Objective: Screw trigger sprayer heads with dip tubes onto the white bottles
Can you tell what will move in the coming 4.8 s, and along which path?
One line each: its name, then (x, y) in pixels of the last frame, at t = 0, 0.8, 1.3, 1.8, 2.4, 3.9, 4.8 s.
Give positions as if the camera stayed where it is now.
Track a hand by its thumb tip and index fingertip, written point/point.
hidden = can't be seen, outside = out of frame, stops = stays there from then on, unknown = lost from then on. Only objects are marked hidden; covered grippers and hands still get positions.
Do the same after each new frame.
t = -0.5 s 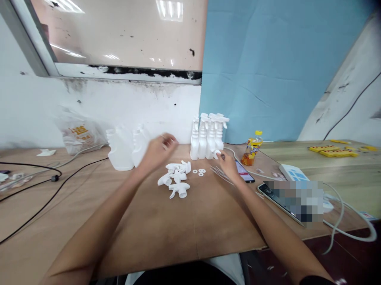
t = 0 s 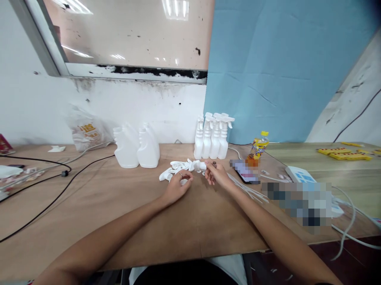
thin metal pick tool: (213, 165) (214, 169) (204, 181) (213, 175) (202, 184) (205, 129) (217, 124)
white plastic bottle: (198, 145) (198, 145) (198, 145) (198, 145) (198, 145) (195, 160) (186, 161)
white trigger sprayer head: (198, 166) (178, 171) (177, 168) (180, 171) (182, 169) hidden hidden
white trigger sprayer head: (200, 121) (200, 121) (200, 121) (200, 121) (200, 121) (183, 114) (202, 117)
left hand: (193, 179)/(193, 178) (179, 162)/(181, 168) (182, 164)/(179, 164) (184, 164)/(183, 170) (184, 161)/(183, 166) (194, 136)/(184, 125) (202, 149)/(189, 139)
right hand: (204, 160)/(206, 173) (208, 165)/(200, 168) (197, 180)/(192, 179) (203, 174)/(199, 178) (196, 181)/(186, 177) (214, 115)/(203, 116) (193, 123)/(197, 125)

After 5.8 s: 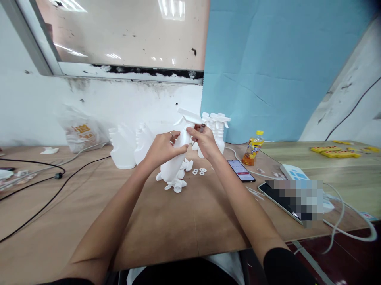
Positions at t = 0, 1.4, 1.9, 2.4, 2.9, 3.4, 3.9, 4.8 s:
thin metal pick tool: (202, 127) (215, 131) (215, 149) (215, 137) (197, 140) (201, 137) (201, 135) (196, 139)
white plastic bottle: (175, 160) (113, 159) stops
white trigger sprayer head: (189, 118) (207, 127) (210, 152) (211, 145) (184, 144) (177, 148) (175, 145) (175, 148)
left hand: (187, 145)/(185, 136) (120, 145)/(104, 141) (117, 145)/(104, 140) (116, 130)/(122, 125) (188, 140)/(188, 141) (182, 137)/(181, 143) (182, 135)/(180, 138) (179, 135)/(175, 142)
right hand: (189, 128)/(192, 126) (208, 132)/(209, 136) (209, 154)/(213, 156) (209, 142)/(209, 142) (184, 147)/(189, 153) (194, 128)/(194, 142) (187, 130)/(192, 139) (182, 132)/(190, 145)

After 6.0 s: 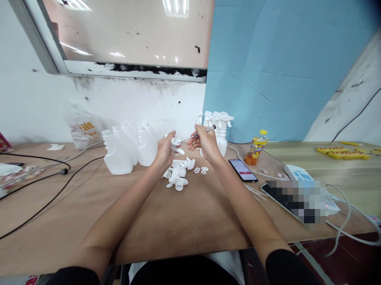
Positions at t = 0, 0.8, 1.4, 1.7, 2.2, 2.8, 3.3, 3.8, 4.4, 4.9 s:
thin metal pick tool: (199, 135) (197, 140) (206, 144) (218, 132) (214, 130) (208, 133) (210, 125) (209, 126) (205, 126) (233, 120)
white plastic bottle: (205, 141) (205, 141) (205, 141) (205, 141) (203, 147) (178, 163) (184, 164) (181, 166) (183, 165) (157, 168)
white trigger sprayer head: (176, 144) (177, 147) (189, 164) (189, 166) (200, 173) stops
white trigger sprayer head: (208, 117) (208, 117) (208, 117) (208, 117) (206, 118) (190, 117) (194, 120) (191, 120) (191, 117) (230, 97)
left hand: (177, 131)/(175, 139) (184, 142)/(182, 143) (190, 161)/(187, 163) (190, 162)/(188, 161) (189, 159)/(188, 158) (192, 145)/(186, 134) (195, 148)/(192, 138) (192, 148)/(189, 143) (191, 146)/(190, 133) (173, 141)/(185, 141)
right hand: (193, 126)/(194, 133) (187, 139)/(186, 146) (194, 149)/(200, 150) (208, 126)/(210, 130) (221, 120)/(213, 123) (211, 111)/(200, 129) (191, 126)/(201, 132) (191, 127)/(198, 132) (192, 125)/(192, 126) (230, 106)/(218, 103)

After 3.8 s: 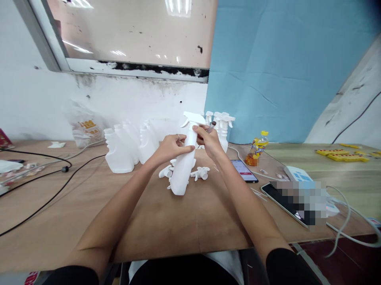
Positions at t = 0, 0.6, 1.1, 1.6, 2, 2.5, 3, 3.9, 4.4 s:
thin metal pick tool: (211, 126) (207, 126) (235, 120) (231, 118) (218, 132) (212, 148) (211, 144) (202, 145) (204, 139)
white plastic bottle: (183, 165) (185, 164) (160, 167) (146, 155) (143, 153) stops
white trigger sprayer head: (201, 173) (201, 173) (201, 173) (201, 173) (201, 173) (201, 173) (199, 176) (195, 180) (195, 180)
white trigger sprayer head: (193, 120) (194, 117) (233, 97) (219, 117) (213, 133) (211, 152) (211, 150) (186, 148) (181, 149)
thin translucent dip tube: hidden hidden (215, 116) hidden hidden hidden (224, 165) hidden hidden
left hand: (193, 147)/(191, 143) (193, 146)/(192, 133) (176, 140)/(187, 140) (153, 147)/(137, 133) (152, 145)/(132, 130) (191, 159)/(191, 151) unknown
right hand: (193, 126)/(200, 132) (194, 125)/(194, 126) (233, 106)/(221, 103) (219, 116)/(220, 125) (209, 133)/(211, 137) (209, 152)/(213, 153) (207, 149)/(210, 150) (203, 125)/(195, 145) (192, 141)/(192, 143)

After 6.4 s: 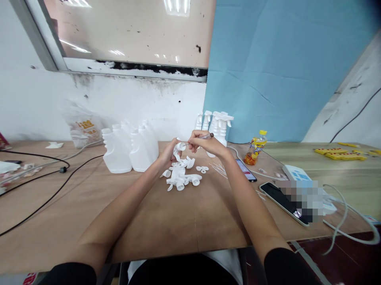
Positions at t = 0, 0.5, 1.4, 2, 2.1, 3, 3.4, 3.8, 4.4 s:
thin metal pick tool: (203, 137) (202, 138) (208, 144) (216, 140) (217, 139) (219, 128) (208, 138) (203, 128) (205, 127)
white plastic bottle: (213, 136) (213, 136) (213, 136) (213, 136) (213, 136) (205, 155) (178, 170) stops
white trigger sprayer head: (179, 149) (178, 151) (191, 157) (191, 166) (191, 166) hidden hidden hidden hidden
white trigger sprayer head: (216, 117) (216, 117) (216, 117) (216, 117) (216, 117) (189, 118) (184, 122) (189, 123) (188, 123)
left hand: (182, 141)/(179, 149) (182, 143)/(179, 151) (195, 159)/(191, 156) (191, 168)/(189, 163) (190, 168)/(188, 163) (191, 141)/(190, 136) (188, 138)/(191, 139) (195, 146)/(189, 143) (193, 148)/(193, 145)
right hand: (189, 142)/(192, 145) (189, 143)/(192, 145) (199, 155)/(200, 157) (204, 146)/(206, 148) (205, 142)/(208, 145) (221, 109)/(207, 116) (195, 127)/(195, 135) (186, 129)/(195, 135) (188, 131)/(193, 133)

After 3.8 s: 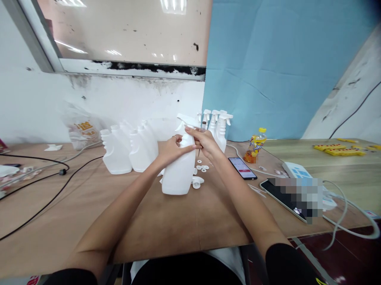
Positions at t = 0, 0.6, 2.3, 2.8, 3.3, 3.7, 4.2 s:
thin metal pick tool: (202, 127) (204, 125) (219, 128) (217, 138) (219, 138) (196, 135) (205, 132)
white plastic bottle: (179, 168) (181, 168) (112, 163) (113, 161) (109, 162) stops
white trigger sprayer head: (188, 123) (187, 122) (209, 124) (209, 142) (217, 148) (182, 142) (178, 145)
left hand: (194, 146)/(189, 143) (193, 147)/(192, 145) (110, 145)/(101, 145) (110, 143)/(100, 143) (107, 130)/(93, 124) (180, 133)/(177, 131) (180, 139)/(179, 142)
right hand: (185, 128)/(195, 134) (188, 130)/(192, 133) (211, 123)/(218, 130) (210, 139)/(214, 142) (211, 141)/(216, 142) (186, 133)/(191, 144) (195, 125)/(195, 136)

